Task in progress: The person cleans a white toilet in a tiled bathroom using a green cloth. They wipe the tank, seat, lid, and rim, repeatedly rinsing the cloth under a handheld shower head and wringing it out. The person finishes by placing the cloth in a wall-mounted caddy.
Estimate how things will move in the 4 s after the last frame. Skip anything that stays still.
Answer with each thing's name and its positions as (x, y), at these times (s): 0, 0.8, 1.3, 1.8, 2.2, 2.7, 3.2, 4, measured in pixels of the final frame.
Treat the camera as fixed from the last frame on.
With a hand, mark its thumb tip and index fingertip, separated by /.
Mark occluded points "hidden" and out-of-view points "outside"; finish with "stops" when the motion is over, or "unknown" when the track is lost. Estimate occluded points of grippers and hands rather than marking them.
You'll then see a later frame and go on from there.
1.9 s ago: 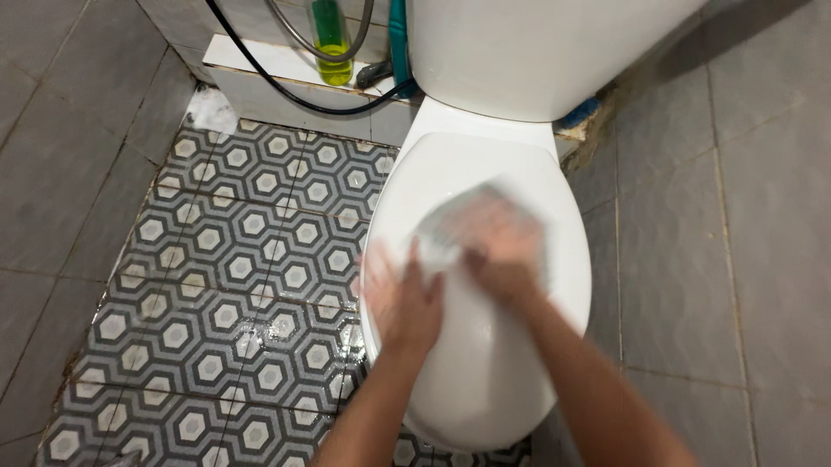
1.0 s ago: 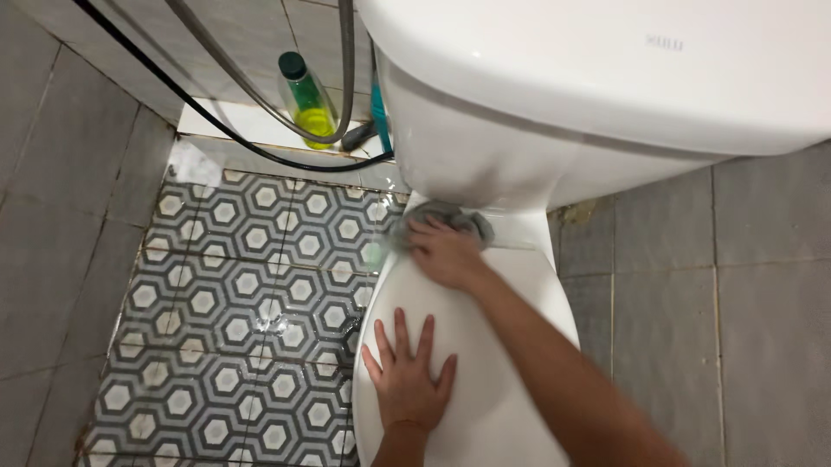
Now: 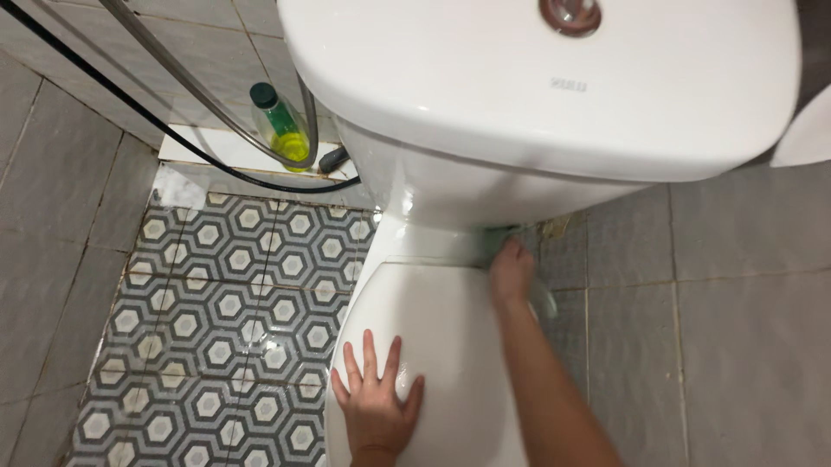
green and grey cleaning cloth: (504, 249) (423, 221) (518, 131) (650, 98) (491, 61) (457, 45) (652, 115) (594, 260)
left hand: (419, 377)/(396, 339) (418, 376)/(395, 334) (446, 132)/(414, 63) (479, 39)/outside (468, 52)/outside outside (588, 102)/(580, 16) (608, 101)/(593, 16)
right hand: (504, 245)/(508, 243) (448, 230)/(422, 212) (483, 187)/(521, 123) (661, 20)/outside outside (404, 24)/outside (665, 67)/(716, 32) (628, 196)/(606, 189)

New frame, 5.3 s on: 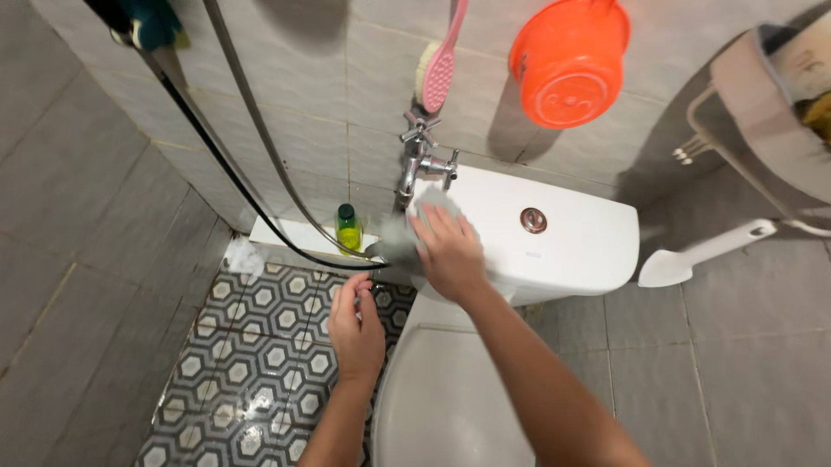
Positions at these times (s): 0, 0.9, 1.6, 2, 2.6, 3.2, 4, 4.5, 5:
green and grey cleaning cloth: (418, 233) (556, 270) (766, 366) hidden hidden outside (583, 288) (484, 216) (482, 213)
left hand: (364, 289)/(366, 274) (483, 309)/(478, 284) (746, 311)/(700, 296) unknown
right hand: (431, 248)/(429, 217) (541, 270)/(550, 242) outside unknown

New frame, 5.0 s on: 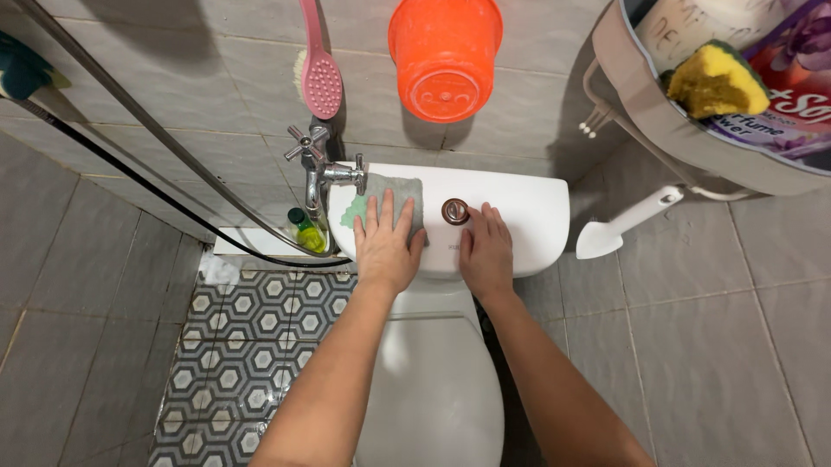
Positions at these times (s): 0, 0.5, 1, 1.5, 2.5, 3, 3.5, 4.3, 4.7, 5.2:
green and grey cleaning cloth: (387, 205) (431, 278) (325, 256) (338, 234) (332, 253) (343, 255) (271, 226) (92, 247) (113, 237) (141, 223)
chrome cross-shaped tap handle: (306, 143) (306, 143) (305, 136) (321, 140) (321, 140) (306, 146) (286, 144) stops
left hand: (422, 237)/(410, 202) (414, 246)/(417, 254) (313, 238)/(306, 244) (317, 220)/(329, 225) (314, 233)/(337, 236) (326, 221)/(335, 220) (232, 185)/(258, 196) outside/(44, 208) (72, 172)/(124, 215) (70, 174)/(106, 211)
right hand: (466, 233)/(471, 211) (454, 247)/(438, 237) (295, 150)/(309, 125) (333, 221)/(339, 230) (329, 252)/(324, 251) (285, 176)/(306, 152) (220, 175)/(230, 147) (100, 207)/(121, 231) (161, 190)/(165, 233) (145, 222)/(175, 224)

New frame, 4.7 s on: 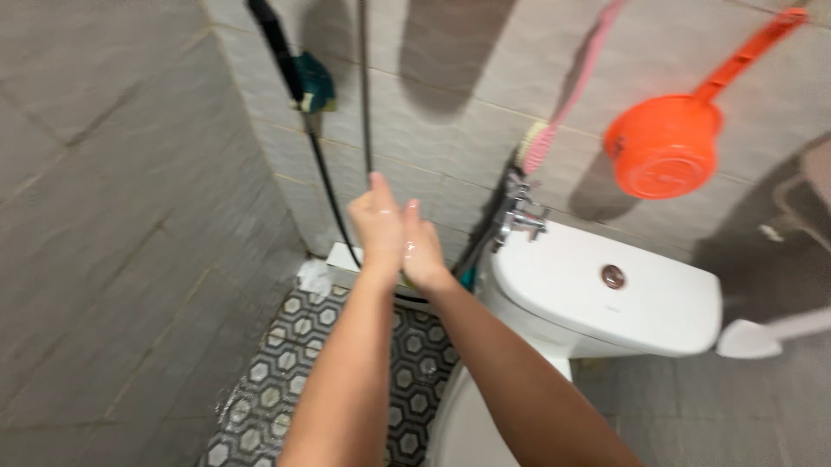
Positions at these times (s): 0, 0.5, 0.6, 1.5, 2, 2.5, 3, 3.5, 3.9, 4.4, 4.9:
green and grey cleaning cloth: (378, 228) (407, 222) (415, 221) (721, 312) (713, 258) (779, 368) (782, 364) (749, 330) (742, 303) (730, 302) (710, 305)
left hand: (376, 173)/(389, 213) (377, 174)/(389, 208) (402, 174)/(415, 189) outside (825, 185)/outside outside outside (817, 315)/(809, 308) (787, 293)/(818, 271) (787, 250)/(795, 224) (787, 267)/(797, 254)
right hand: (414, 200)/(386, 234) (422, 223)/(418, 230) (444, 232)/(452, 212) outside outside outside outside outside (809, 309)/outside outside (800, 290)/(807, 272)

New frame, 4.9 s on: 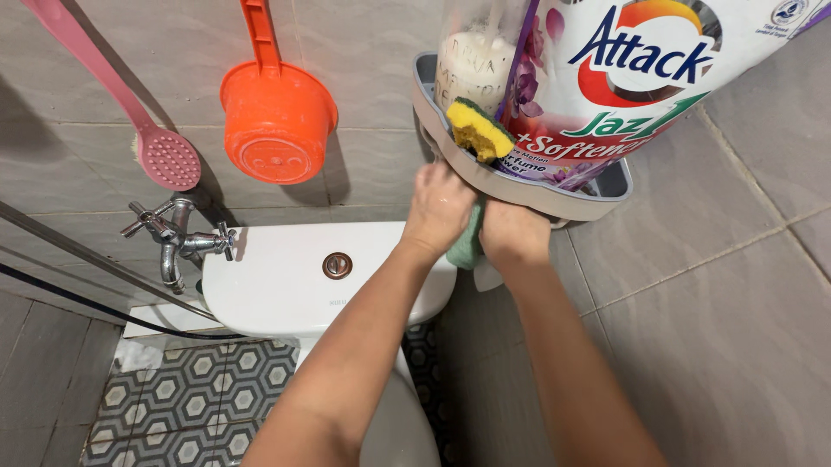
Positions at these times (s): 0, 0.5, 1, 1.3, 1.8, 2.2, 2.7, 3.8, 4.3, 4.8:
green and grey cleaning cloth: (467, 243) (460, 232) (466, 236) (466, 236) (466, 236) (466, 236) hidden (428, 337) (420, 338) (286, 299)
left hand: (472, 193)/(478, 176) (466, 193)/(471, 174) (351, 251)/(346, 276) (331, 358)/(315, 393) outside (301, 415)/(319, 416) (358, 323)/(351, 291) (396, 394)/(398, 394) (422, 339)/(415, 326) (297, 296)/(300, 278)
right hand: (494, 211)/(493, 191) (482, 237)/(481, 209) (430, 278)/(418, 275) (407, 368)/(389, 377) outside (382, 405)/(374, 417) (487, 334)/(491, 332) (430, 346)/(432, 337) (435, 335)/(428, 334) (320, 279)/(308, 297)

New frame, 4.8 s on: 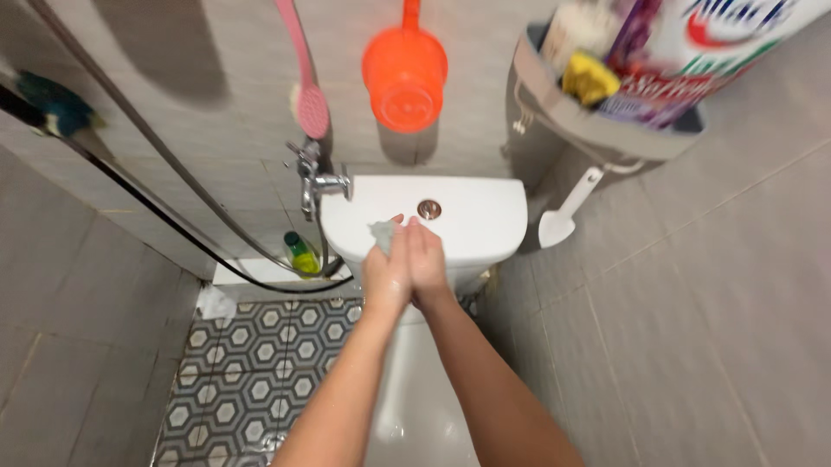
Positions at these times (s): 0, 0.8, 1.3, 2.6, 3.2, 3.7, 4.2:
green and grey cleaning cloth: (384, 235) (502, 242) (480, 232) (549, 200) (583, 181) (562, 180) (559, 174)
left hand: (403, 227)/(398, 216) (479, 232)/(475, 227) (459, 215)/(454, 203) (556, 171)/(549, 151) (583, 156)/(587, 149) (576, 144)/(589, 123) (570, 124)/(570, 104)
right hand: (413, 221)/(398, 239) (524, 220)/(521, 216) (503, 189)/(508, 176) (566, 195)/(558, 187) (607, 177)/(614, 154) (578, 166)/(583, 159) (586, 159)/(591, 151)

